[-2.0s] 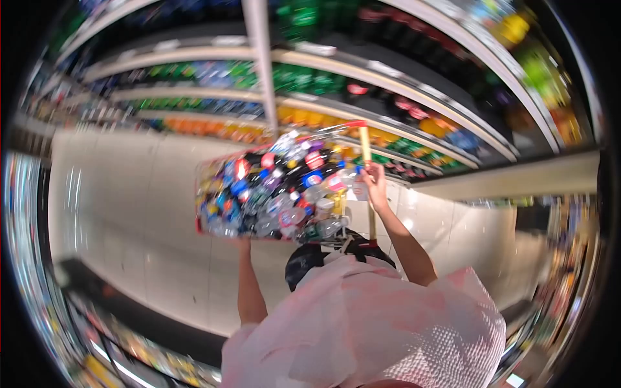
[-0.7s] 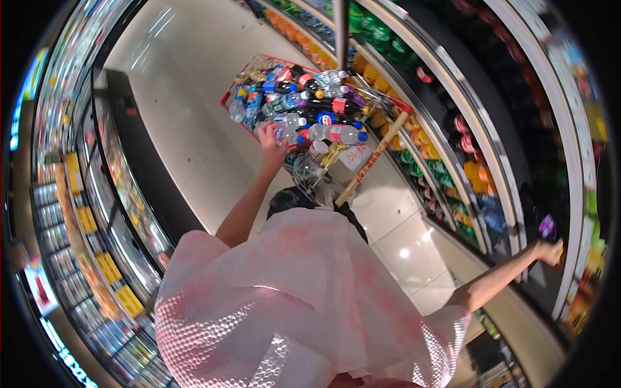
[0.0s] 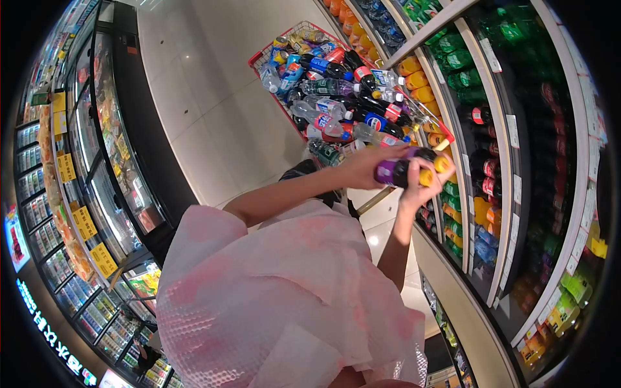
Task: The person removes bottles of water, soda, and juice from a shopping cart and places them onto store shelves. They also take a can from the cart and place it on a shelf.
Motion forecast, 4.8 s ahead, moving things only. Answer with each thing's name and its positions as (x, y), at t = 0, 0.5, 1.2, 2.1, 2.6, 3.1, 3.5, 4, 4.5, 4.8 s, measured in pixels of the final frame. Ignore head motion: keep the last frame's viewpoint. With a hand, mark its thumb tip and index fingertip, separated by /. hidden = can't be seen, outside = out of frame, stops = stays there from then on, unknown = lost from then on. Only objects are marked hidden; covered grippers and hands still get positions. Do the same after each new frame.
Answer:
purple-label juice bottle with yellow cap: (396, 174) (329, 84) (315, 88) stops
purple-label juice bottle with yellow cap: (423, 157) (374, 140) (338, 40) (306, 39) stops
green-label water bottle: (327, 152) (327, 152) (327, 152) (327, 152) (327, 152) (330, 167) (328, 154) (332, 180) (386, 204) (383, 185)
left hand: (388, 189)/(407, 153) (318, 92)/(326, 76) (295, 90)/(279, 74) (273, 113)/(263, 106) (320, 122)/(314, 124) (317, 141)/(312, 140) (339, 154)/(310, 150) (334, 164)/(339, 167) (383, 184)/(392, 186) (357, 189)/(361, 178)
right hand: (414, 163)/(417, 161) (393, 150)/(403, 145) (354, 38)/(366, 37) (400, 127)/(400, 124) (507, 286)/(508, 285) (524, 290)/(525, 295) (529, 285)/(531, 291) (520, 287)/(520, 297) (378, 215)/(393, 197) (368, 194)/(382, 180)

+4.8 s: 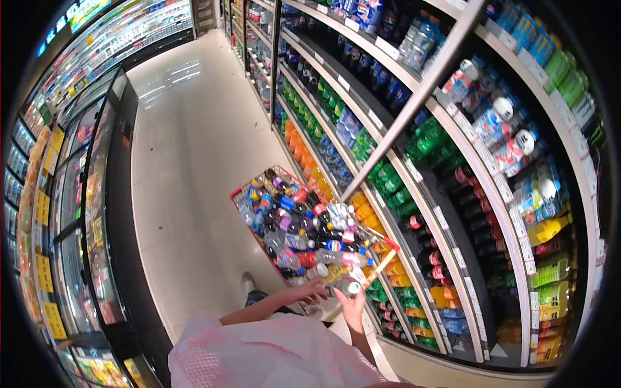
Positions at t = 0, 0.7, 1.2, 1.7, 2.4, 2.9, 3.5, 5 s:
green-label water bottle: (344, 287) (210, 198) (186, 132) (190, 88) outside outside outside hidden
left hand: (324, 292)/(326, 287) (210, 208)/(214, 210) (185, 137)/(185, 136) (190, 83)/(193, 87) outside outside outside (266, 150)/(276, 151)
right hand: (334, 291)/(343, 280) (203, 191)/(211, 184) (180, 127)/(188, 122) (197, 82)/(199, 86) (237, 92)/(237, 96) (244, 72)/(245, 76) (205, 94)/(204, 97) (281, 217)/(282, 229)

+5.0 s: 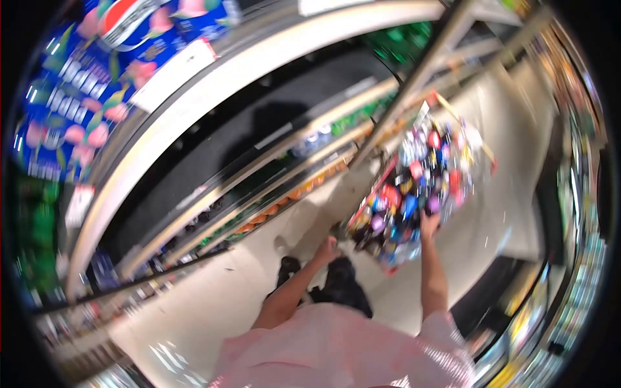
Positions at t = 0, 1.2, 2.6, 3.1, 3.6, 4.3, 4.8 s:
purple-label juice bottle with yellow cap: (432, 204) hidden (455, 311) (473, 298) (521, 225) (532, 178) (533, 61)
purple-label juice bottle with yellow cap: (375, 225) (265, 333) (362, 331) (440, 244) (525, 85) (474, 15) (481, 15)
left hand: (339, 251)/(335, 239) (271, 329)/(275, 329) (357, 323)/(358, 322) (441, 247)/(435, 241) (527, 95)/(519, 80) (480, 21)/(470, 21) (505, 84)/(504, 78)
right hand: (421, 212)/(432, 208) (340, 305)/(336, 294) (444, 310)/(450, 305) (463, 294)/(467, 291) (510, 230)/(513, 229) (520, 183)/(522, 180) (528, 60)/(529, 54)

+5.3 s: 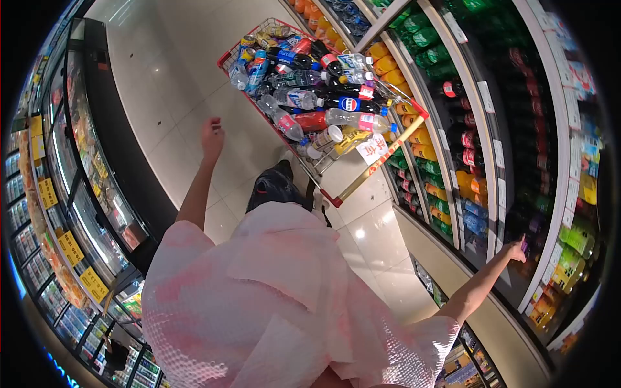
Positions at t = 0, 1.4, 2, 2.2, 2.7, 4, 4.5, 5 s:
Coca-Cola bottle with yellow cap: (361, 92) (368, 91) (378, 99) (395, 135) (520, 159) (532, 152) stops
Pepsi bottle with blue cap: (348, 104) (348, 104) (349, 114) (382, 153) (477, 197) (526, 178) (528, 169) (528, 169)
clear pink-label bottle with blue cap: (362, 121) (363, 125) (368, 103) stops
left hand: (224, 130)/(222, 120) (357, 112)/(384, 85) (358, 147)/(378, 93) (381, 171)/(408, 122) (512, 176)/(530, 156) (499, 157)/(510, 137) (295, 69)/(307, 50) (313, 67)/(312, 45)
right hand: (525, 243)/(525, 251) (375, 128)/(397, 130) (334, 136)/(365, 122) (366, 160)/(396, 153) (481, 197)/(487, 195) (521, 160)/(514, 170) (412, 134)/(426, 126) (332, 74)/(341, 74)

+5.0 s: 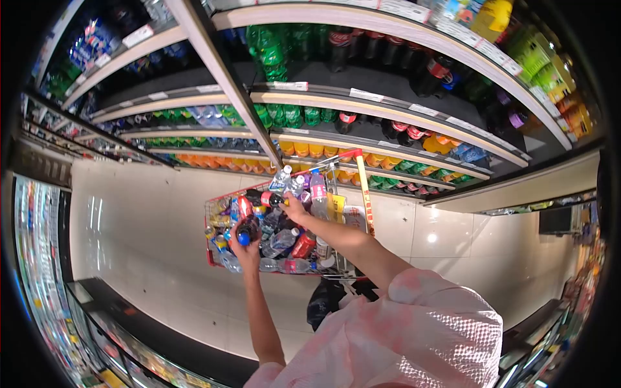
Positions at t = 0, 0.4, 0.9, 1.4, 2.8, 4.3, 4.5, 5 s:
Pepsi bottle with blue cap: (246, 232) (331, 164) (492, 131) (489, 96) (477, 81) hidden hidden hidden
Coca-Cola bottle with yellow cap: (267, 199) (323, 192) (468, 193) (487, 183) (482, 99) (456, 85) stops
left hand: (260, 232)/(242, 221) (348, 176)/(338, 148) (487, 137)/(503, 123) (492, 114)/(489, 98) (441, 102)/(429, 78) (259, 254)/(251, 251) (261, 243)/(256, 237) (290, 225)/(286, 216)
right hand: (278, 205)/(283, 198) (329, 193)/(331, 196) (477, 208)/(475, 206) (494, 198)/(491, 196) (496, 83)/(500, 77) (451, 98)/(467, 93) (436, 151)/(454, 147) (379, 239)/(382, 231)

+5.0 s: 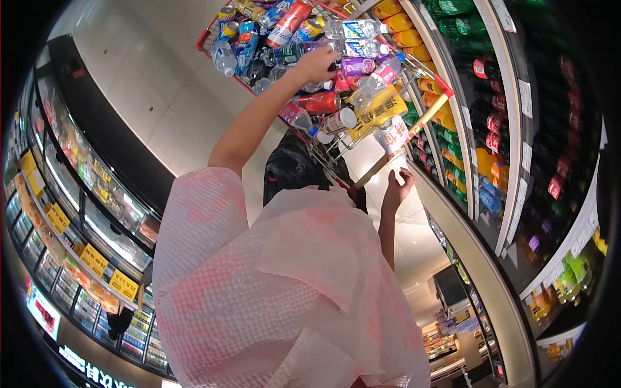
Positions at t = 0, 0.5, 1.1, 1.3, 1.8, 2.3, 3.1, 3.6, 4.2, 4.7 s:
red-trimmed shopping cart: (320, 73) (320, 73) (320, 73) (320, 73) (320, 73) (308, 64) (294, 49) (292, 19) stops
black Pepsi bottle with black cap: (325, 66) (317, 51) (359, 112) (347, 109) (247, 57) (191, 36) (122, 102) (96, 28) hidden hidden
black Pepsi bottle with black cap: hidden hidden hidden hidden hidden (264, 70) (264, 70) (264, 70) outside hidden
left hand: (331, 75)/(335, 62) (325, 55)/(326, 43) (367, 71)/(366, 56) (349, 117)/(347, 107) (251, 53)/(260, 56) (201, 36)/(198, 34) (128, 99)/(124, 93) (101, 29)/(99, 23) unknown
right hand: (392, 172)/(401, 170) (397, 160)/(401, 158) (339, 125)/(353, 109) (327, 135)/(341, 117) (359, 139)/(366, 131) (301, 141)/(312, 137) (253, 75)/(260, 68) (252, 58)/(259, 47) outside unknown

